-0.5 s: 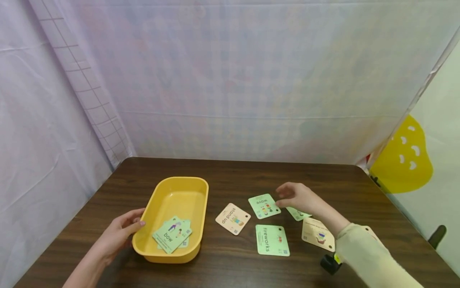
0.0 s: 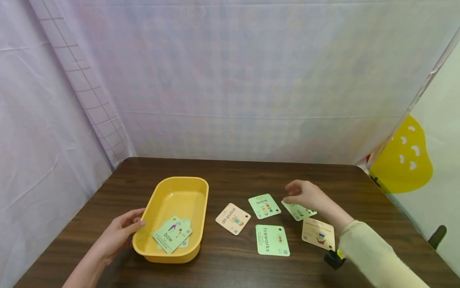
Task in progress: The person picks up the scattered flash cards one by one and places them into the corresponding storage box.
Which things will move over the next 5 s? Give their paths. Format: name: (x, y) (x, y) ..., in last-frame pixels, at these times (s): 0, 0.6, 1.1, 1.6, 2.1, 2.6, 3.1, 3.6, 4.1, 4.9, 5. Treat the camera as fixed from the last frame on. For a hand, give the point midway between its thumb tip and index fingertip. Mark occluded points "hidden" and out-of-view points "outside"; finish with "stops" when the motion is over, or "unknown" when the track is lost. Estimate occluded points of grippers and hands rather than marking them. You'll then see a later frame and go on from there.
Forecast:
right hand: (289, 193) (299, 193) (303, 195) (303, 199) (302, 203) (300, 204) (301, 203) (302, 199) (302, 198) (307, 194) (308, 193)

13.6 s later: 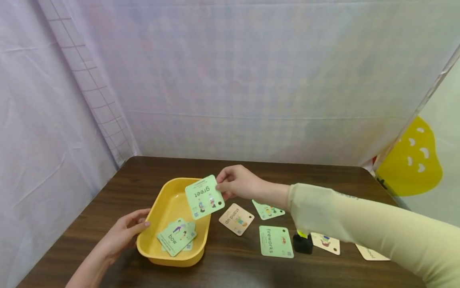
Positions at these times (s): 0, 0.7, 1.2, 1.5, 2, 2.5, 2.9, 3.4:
green "greet" flash card: (205, 197) (191, 203) (186, 205) (187, 206) (185, 208) (176, 202) (174, 239) (174, 239)
right hand: (223, 186) (210, 193) (206, 194) (207, 195) (205, 197) (198, 192) (201, 191) (204, 193)

